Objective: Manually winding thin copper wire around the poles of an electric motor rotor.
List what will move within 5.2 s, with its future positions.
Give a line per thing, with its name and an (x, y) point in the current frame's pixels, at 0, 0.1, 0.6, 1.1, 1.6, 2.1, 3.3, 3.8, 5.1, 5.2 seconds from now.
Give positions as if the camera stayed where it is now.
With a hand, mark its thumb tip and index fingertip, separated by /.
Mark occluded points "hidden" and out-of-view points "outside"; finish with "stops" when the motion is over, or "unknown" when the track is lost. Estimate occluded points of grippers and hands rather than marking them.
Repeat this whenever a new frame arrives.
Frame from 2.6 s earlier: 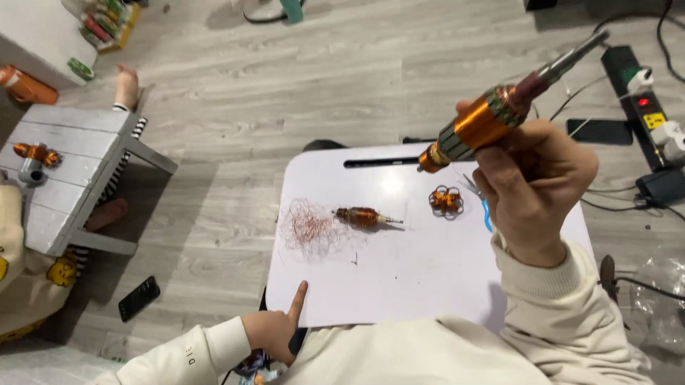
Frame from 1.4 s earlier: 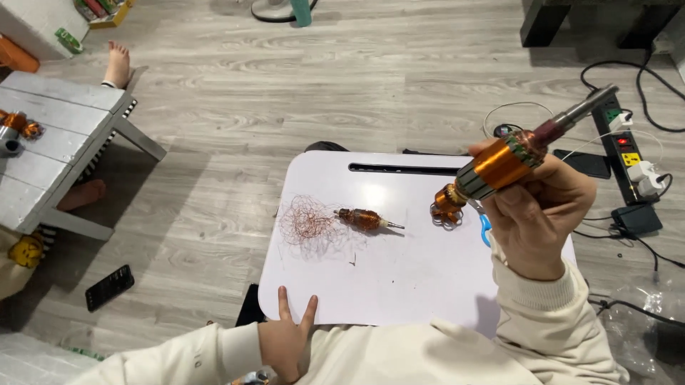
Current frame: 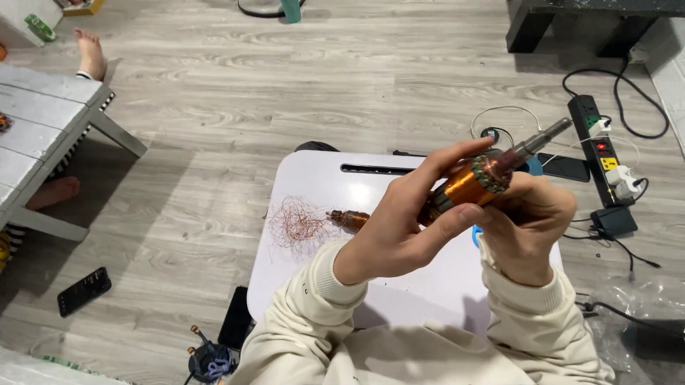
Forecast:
large copper-wound motor rotor with long steel shaft: (472, 184) (468, 185) (461, 179) (448, 174) (443, 173) (441, 170) (433, 179) (435, 181) (440, 174) (440, 174)
left hand: (476, 208)/(485, 142) (470, 208)/(483, 146) (456, 192)/(473, 145) (461, 191)/(446, 141) (463, 197)/(451, 129) (433, 181)/(443, 124) (423, 198)/(439, 126) (436, 203)/(441, 134) (434, 197)/(441, 130) (437, 195)/(439, 129)
right hand: (476, 210)/(484, 194) (473, 214)/(483, 195) (464, 200)/(480, 189) (461, 185)/(477, 181) (476, 178)/(489, 181) (484, 176)/(496, 180) (496, 169)/(502, 174) (504, 163)/(515, 167) (465, 194)/(462, 187) (466, 193)/(468, 193)

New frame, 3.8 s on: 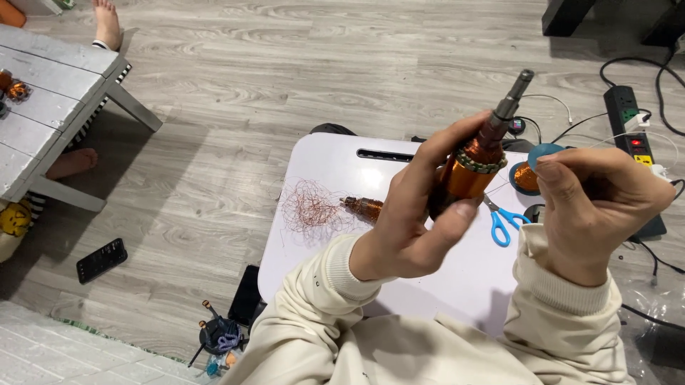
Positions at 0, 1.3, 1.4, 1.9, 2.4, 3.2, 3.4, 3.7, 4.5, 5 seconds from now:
large copper-wound motor rotor with long steel shaft: (470, 175) (476, 167) (476, 168) (478, 174) (471, 183) (476, 182) (475, 175) (470, 161) (467, 161) (455, 166)
thin copper wire strand: (507, 183) hidden hidden (495, 191) (494, 193) (505, 195) (508, 188) (508, 172) (579, 157) (578, 159)
left hand: (470, 200)/(481, 122) (467, 192)/(483, 118) (470, 191)/(480, 116) (475, 199)/(484, 121) (481, 202)/(484, 132) (486, 198)/(485, 120) (495, 194)/(482, 109) (482, 183)/(476, 96) (486, 193)/(468, 100) (445, 190)/(463, 103)
right hand: (543, 156)/(554, 161) (499, 189)/(495, 181) (499, 188)/(501, 189) (518, 180)/(516, 183) (517, 181)/(510, 185) (527, 187)/(529, 189) (543, 176)/(545, 176) (549, 153)/(550, 163) (609, 138)/(604, 145) (608, 139)/(602, 148)

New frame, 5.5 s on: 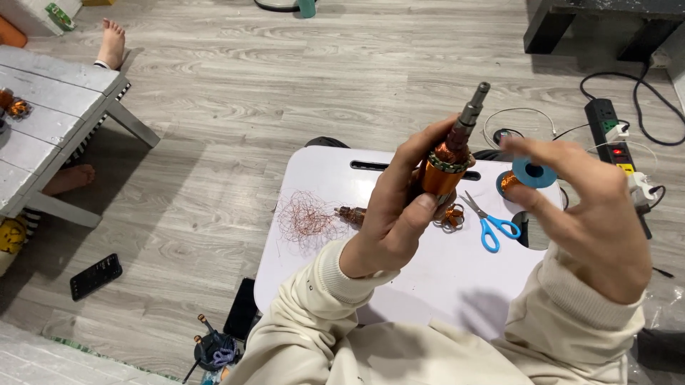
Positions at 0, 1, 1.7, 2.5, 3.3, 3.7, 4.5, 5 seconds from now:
large copper-wound motor rotor with long steel shaft: (443, 175) (466, 189) (479, 180) (473, 171) (479, 173) stops
thin copper wire strand: (529, 192) (471, 253) hidden hidden hidden hidden hidden hidden
left hand: (432, 193)/(450, 121) (452, 204)/(483, 136) (470, 194)/(493, 140) (450, 174)/(476, 127) (464, 181)/(491, 137) (457, 181)/(490, 140) (458, 184)/(490, 137) (477, 198)/(496, 138)
right hand: (503, 194)/(506, 142) (471, 210)/(479, 200) (471, 204)/(483, 193) (472, 195)/(488, 202) (480, 196)/(492, 194) (480, 198)/(489, 191) (484, 200)/(492, 198) (482, 195)/(496, 199)

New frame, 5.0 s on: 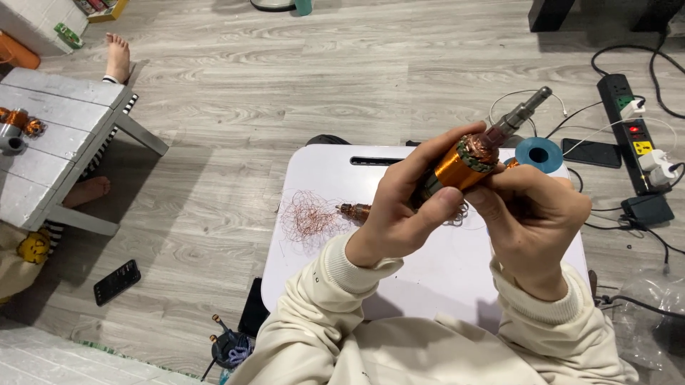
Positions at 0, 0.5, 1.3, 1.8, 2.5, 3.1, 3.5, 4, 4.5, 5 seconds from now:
large copper-wound motor rotor with long steel shaft: (462, 168) (453, 171) (449, 169) (454, 169) (450, 175) (449, 175) (446, 170) (388, 150) (400, 157) (450, 189)
left hand: (455, 191)/(474, 128) (431, 177)/(471, 125) (431, 175)/(469, 125) (438, 179)/(476, 129) (433, 196)/(472, 135) (452, 203)/(468, 136) (446, 194)/(464, 133) (383, 166)/(405, 115) (402, 178)/(415, 122) (458, 216)/(465, 152)
right hand: (469, 187)/(485, 189) (471, 185)/(481, 184) (466, 187)/(479, 182) (469, 187)/(481, 184) (470, 190)/(478, 182) (465, 195)/(473, 193) (463, 186)/(473, 189) (460, 169)/(459, 178) (524, 171)/(518, 155) (565, 214)/(579, 188)

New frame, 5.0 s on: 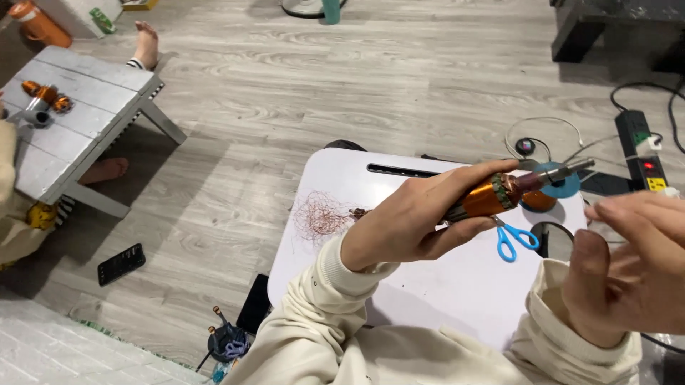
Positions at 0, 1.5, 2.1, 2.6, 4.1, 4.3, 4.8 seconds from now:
large copper-wound motor rotor with long steel shaft: (485, 198) (499, 216) (500, 213) (500, 199) (519, 228) (518, 230) (510, 229)
left hand: (489, 226)/(504, 164) (484, 230)/(483, 203) (482, 228)/(489, 196) (478, 221)/(485, 165) (469, 241)/(451, 216) (466, 239)/(439, 222) (464, 227)/(434, 225)
right hand: (594, 234)/(611, 210) (485, 233)/(481, 203) (480, 230)/(471, 211) (480, 213)/(479, 202) (497, 246)/(506, 212) (497, 247)/(505, 212) (491, 246)/(500, 210)

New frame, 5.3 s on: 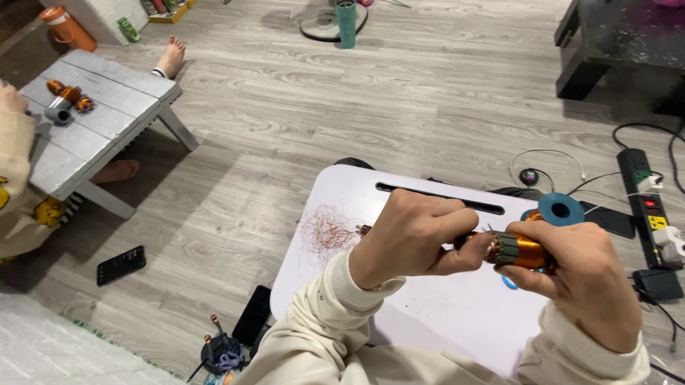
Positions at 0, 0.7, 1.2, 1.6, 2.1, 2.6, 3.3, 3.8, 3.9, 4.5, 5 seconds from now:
large copper-wound motor rotor with long steel shaft: (526, 252) (528, 267) (533, 263) (526, 259) (525, 251) (527, 252) (524, 249) (522, 258) (522, 259) (518, 266) (524, 265)
left hand: (483, 231)/(447, 240) (494, 267)/(448, 255) (493, 260)/(463, 248) (486, 240)/(452, 243) (487, 228)/(449, 237) (492, 235)/(457, 241) (491, 233)/(456, 242) (489, 247)/(452, 245) (487, 248)/(453, 246) (497, 267)/(447, 257) (504, 279)/(444, 257)
right hand: (501, 269)/(508, 234) (511, 295)/(513, 254) (522, 292)/(514, 254) (507, 283)/(509, 246) (507, 271)/(513, 238) (506, 274)/(509, 239) (508, 272)/(509, 237) (506, 280)/(510, 246) (505, 281)/(507, 245) (496, 288)/(500, 253) (506, 290)/(506, 256)

